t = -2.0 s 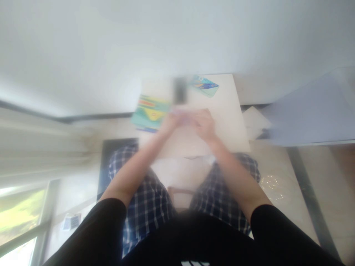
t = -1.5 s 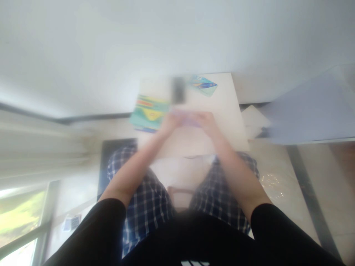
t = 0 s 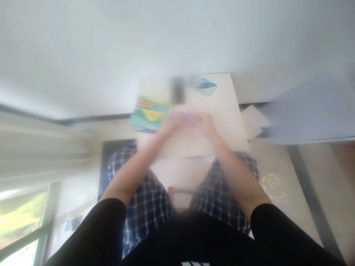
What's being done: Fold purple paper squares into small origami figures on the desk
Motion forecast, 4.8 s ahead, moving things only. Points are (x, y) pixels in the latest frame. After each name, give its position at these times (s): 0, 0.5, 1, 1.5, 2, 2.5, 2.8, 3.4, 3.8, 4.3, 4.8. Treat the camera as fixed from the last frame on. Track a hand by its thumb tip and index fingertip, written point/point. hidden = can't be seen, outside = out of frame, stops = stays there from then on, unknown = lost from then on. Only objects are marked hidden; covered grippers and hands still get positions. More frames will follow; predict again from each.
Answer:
left hand: (188, 117)/(186, 118) (183, 112)/(182, 116) (183, 116)/(182, 116) (184, 115)/(184, 114) (180, 113)/(177, 107) (187, 121)/(187, 120) (188, 121)/(187, 122) (189, 120)/(188, 117) (189, 119)/(187, 117) (185, 115)/(183, 117) (188, 117)/(187, 119)
right hand: (189, 116)/(188, 120) (187, 118)/(186, 121) (187, 118)/(186, 122) (187, 120)/(184, 122) (187, 118)/(188, 123) (193, 116)/(193, 114) (192, 115)/(193, 105) (193, 115)/(190, 111) (193, 114)/(189, 116) (189, 118)/(185, 116) (190, 117)/(191, 118)

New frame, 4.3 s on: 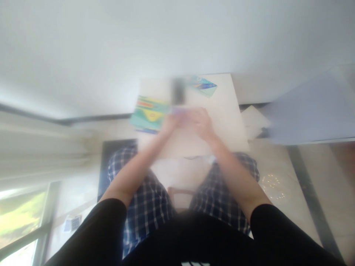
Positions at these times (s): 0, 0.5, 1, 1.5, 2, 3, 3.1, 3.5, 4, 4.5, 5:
purple origami paper: (182, 114) (186, 118) (188, 119) (186, 115) (184, 116) (188, 119) (187, 119) (186, 117) (186, 118) (185, 115) (183, 114)
left hand: (185, 115)/(183, 117) (189, 117)/(187, 119) (190, 118)/(191, 118) (188, 119)/(187, 117) (185, 116)/(185, 118) (186, 118)/(187, 119) (185, 117)/(186, 119) (185, 115)/(185, 117) (185, 117)/(185, 119) (184, 115)/(184, 119) (183, 112)/(182, 116)
right hand: (190, 118)/(185, 116) (190, 118)/(191, 119) (190, 120)/(192, 116) (192, 119)/(194, 114) (189, 119)/(193, 117) (189, 117)/(192, 121) (188, 117)/(192, 121) (191, 119)/(191, 122) (189, 119)/(191, 124) (188, 120)/(189, 125) (187, 118)/(188, 126)

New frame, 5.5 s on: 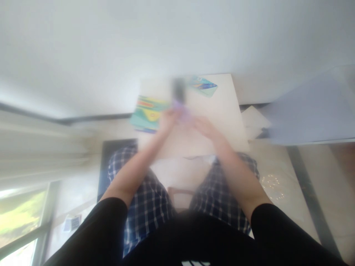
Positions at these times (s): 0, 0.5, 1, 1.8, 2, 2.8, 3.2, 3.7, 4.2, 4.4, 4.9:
purple origami paper: (183, 113) (184, 113) (185, 116) (185, 120) (186, 121) (186, 118) stops
left hand: (180, 109)/(180, 114) (181, 110)/(181, 114) (186, 117)/(185, 117) (187, 111)/(186, 120) (186, 111)/(186, 120) (182, 107)/(185, 109) (184, 109)/(186, 111) (183, 112)/(185, 116) (186, 110)/(187, 114) stops
right hand: (187, 117)/(187, 127) (190, 111)/(187, 118) (187, 119)/(188, 124) (185, 120)/(184, 127) (184, 121)/(182, 125) (186, 117)/(184, 123) stops

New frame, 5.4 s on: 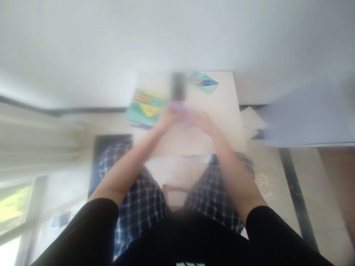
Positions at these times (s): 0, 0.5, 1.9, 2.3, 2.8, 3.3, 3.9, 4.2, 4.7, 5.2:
left hand: (185, 113)/(183, 107) (189, 116)/(187, 112) (184, 114)/(182, 117) (184, 113)/(182, 115) (186, 112)/(185, 112) (186, 111)/(184, 113) (186, 113)/(184, 115) (187, 114)/(185, 116) (186, 115)/(184, 117) (183, 109)/(184, 110)
right hand: (188, 112)/(183, 117) (190, 111)/(189, 110) (188, 117)/(184, 118) (189, 118)/(184, 116) (190, 114)/(189, 111) (189, 116)/(189, 114) (188, 117)/(190, 115) (188, 115)/(189, 115) (186, 117)/(187, 118) (188, 114)/(188, 118)

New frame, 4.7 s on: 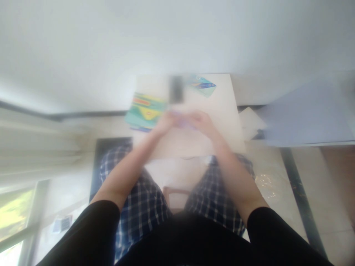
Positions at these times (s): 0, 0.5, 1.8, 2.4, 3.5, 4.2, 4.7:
purple origami paper: (183, 120) (185, 118) (185, 117) (188, 108) (182, 113) (182, 115) (180, 112)
left hand: (185, 117)/(183, 119) (182, 111)/(183, 112) (179, 111)/(179, 112) (183, 113)/(183, 108) (186, 118)/(184, 119) (185, 115)/(182, 117) (183, 114)/(180, 115)
right hand: (184, 119)/(186, 120) (187, 116)/(187, 120) (183, 121)/(182, 112) (192, 112)/(189, 106) (191, 116)/(188, 118) (190, 114)/(187, 116) (188, 118)/(182, 116)

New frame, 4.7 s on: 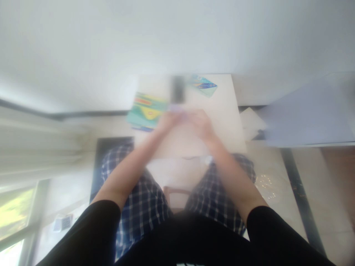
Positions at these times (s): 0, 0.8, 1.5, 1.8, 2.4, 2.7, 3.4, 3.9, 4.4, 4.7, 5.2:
purple origami paper: (181, 112) (183, 113) (182, 115) (182, 119) (183, 120) (182, 117) (186, 108) (185, 107) (182, 105) (179, 105) (185, 106)
right hand: (189, 118)/(183, 116) (188, 114)/(190, 116) (186, 116)/(185, 122) (185, 117)/(183, 123) (180, 121)/(181, 127) (183, 115)/(181, 126) (188, 111)/(184, 114) (186, 114)/(184, 112) (186, 114)/(184, 112) (188, 114)/(186, 114) (191, 112)/(190, 113)

